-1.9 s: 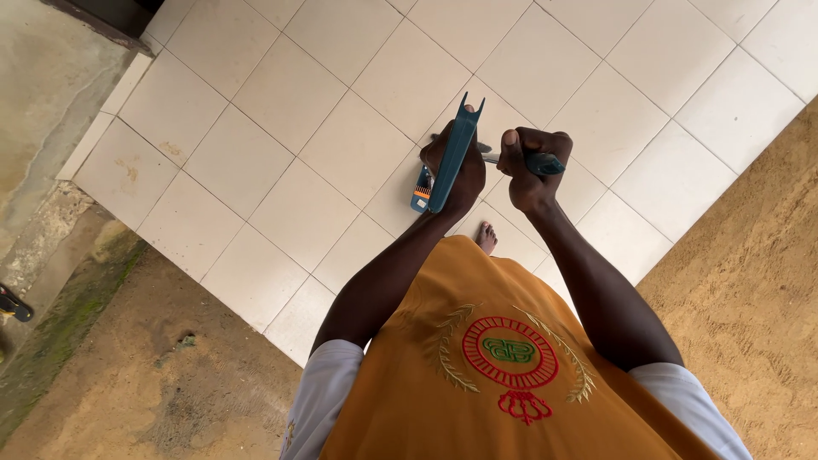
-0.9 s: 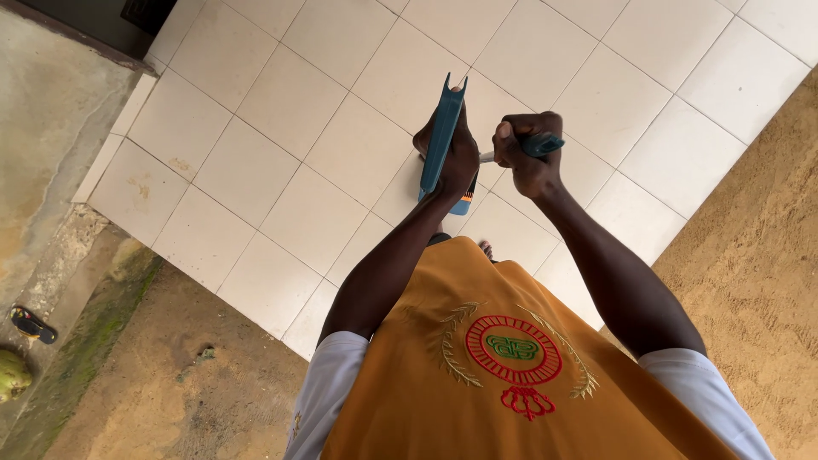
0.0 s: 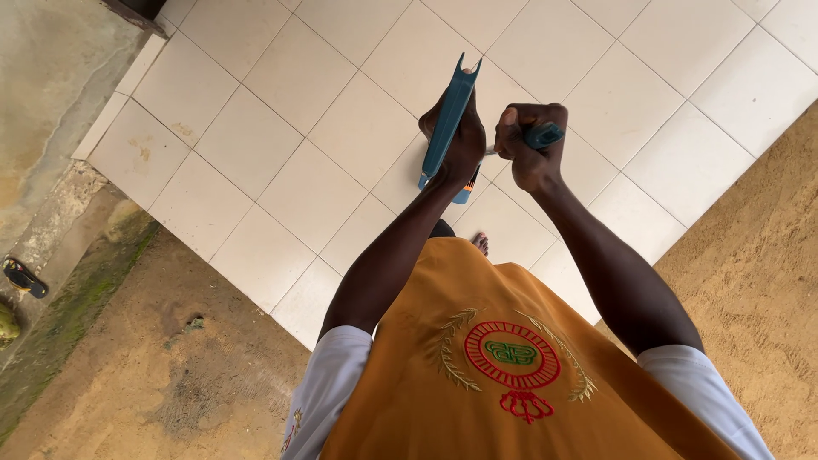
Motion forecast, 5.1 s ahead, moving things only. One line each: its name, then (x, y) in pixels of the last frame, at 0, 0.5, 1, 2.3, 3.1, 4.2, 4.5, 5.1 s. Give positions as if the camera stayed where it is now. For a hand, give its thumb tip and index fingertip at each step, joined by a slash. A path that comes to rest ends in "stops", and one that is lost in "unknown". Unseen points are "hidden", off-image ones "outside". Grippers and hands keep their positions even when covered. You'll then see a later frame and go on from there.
teal broom with metal shaft: (492, 149) (492, 141) (484, 148) (493, 126) (482, 111) (493, 95) (486, 136) (483, 123)
right hand: (506, 106)/(512, 150) (509, 116)/(511, 156) (490, 102)/(502, 143) (516, 83)/(517, 131) (487, 82)/(501, 122) (502, 78)/(512, 117) (491, 92)/(505, 134) (503, 84)/(508, 128)

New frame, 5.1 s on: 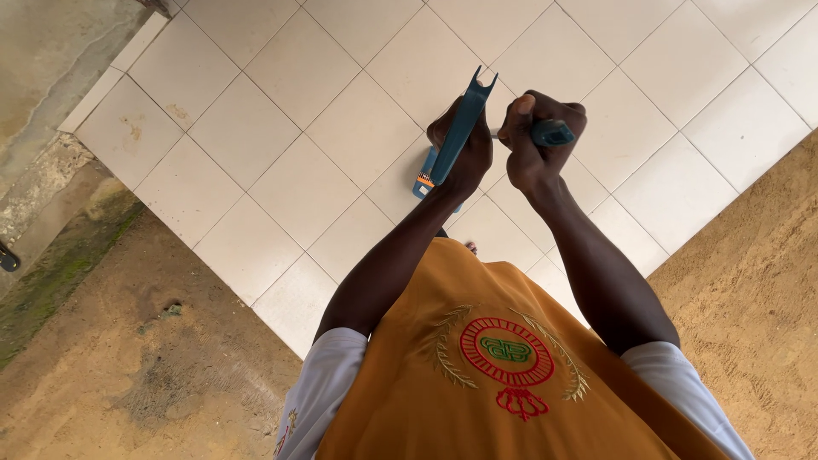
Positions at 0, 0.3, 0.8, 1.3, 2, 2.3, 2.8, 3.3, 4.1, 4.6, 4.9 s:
teal long-handled dustpan: (452, 146) (461, 142) (463, 138) (455, 142) (457, 155) (455, 146) (457, 181) (463, 176) (446, 185) (446, 178) (442, 185)
teal broom with metal shaft: (496, 133) (502, 120) (498, 148) (516, 124) (501, 124) (504, 137) (506, 124) (501, 144) (516, 132) (493, 153) (509, 155)
left hand: (482, 105)/(476, 130) (494, 101)/(499, 113) (498, 92)/(483, 128) (490, 90)/(477, 127) (491, 102)/(475, 138) (483, 97)/(472, 132) (488, 133)/(475, 163) (484, 139)/(480, 159) (473, 145)/(477, 121) (476, 137)/(471, 163) (471, 143)/(471, 159)
right hand: (522, 97)/(519, 140) (513, 70)/(511, 103) (530, 89)/(521, 132) (575, 87)/(560, 118) (526, 74)/(522, 113) (538, 69)/(539, 115) (541, 80)/(534, 118) (520, 90)/(517, 134) (561, 90)/(550, 124) (510, 92)/(510, 135) (552, 104)/(545, 141)

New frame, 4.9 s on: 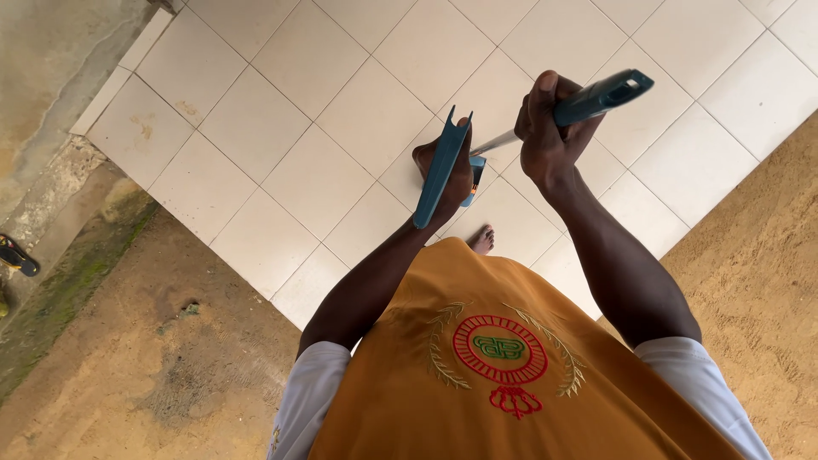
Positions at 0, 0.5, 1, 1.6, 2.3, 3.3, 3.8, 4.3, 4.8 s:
teal long-handled dustpan: (441, 174) (455, 190) (453, 183) (476, 201) (466, 204) (452, 194) (479, 205) (479, 204) (470, 206)
teal broom with metal shaft: (505, 138) (520, 113) (520, 157) (557, 122) (551, 154) (538, 163) (568, 133) (553, 163) (567, 144)
left hand: (467, 129)/(469, 146) (475, 145)/(468, 176) (482, 150)/(479, 173) (503, 162)/(494, 187) (493, 167)/(497, 151) (482, 153)/(477, 175) (503, 166)/(517, 174) (504, 168)/(502, 190) (495, 167)/(479, 197)
right hand: (545, 83)/(540, 122) (564, 74)/(552, 110) (569, 104)/(564, 141) (610, 90)/(589, 127) (616, 108)/(600, 139) (594, 111)/(580, 149) (630, 103)/(613, 137) (606, 116)/(589, 157) (633, 114)/(615, 145)

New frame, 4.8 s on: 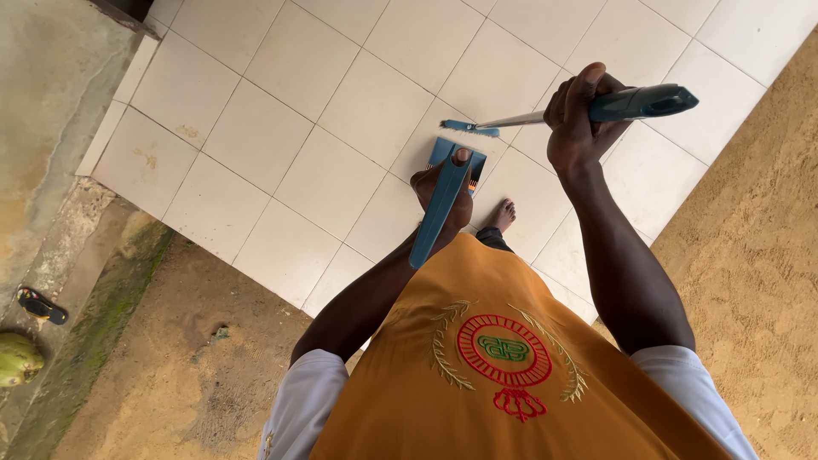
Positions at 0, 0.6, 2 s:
teal broom with metal shaft: (528, 119) (504, 130) (527, 150)
left hand: (460, 155)/(452, 187) (452, 151)/(450, 178) (471, 167)/(479, 173)
right hand: (588, 76)/(578, 110) (537, 79)/(534, 121) (577, 88)/(568, 128)

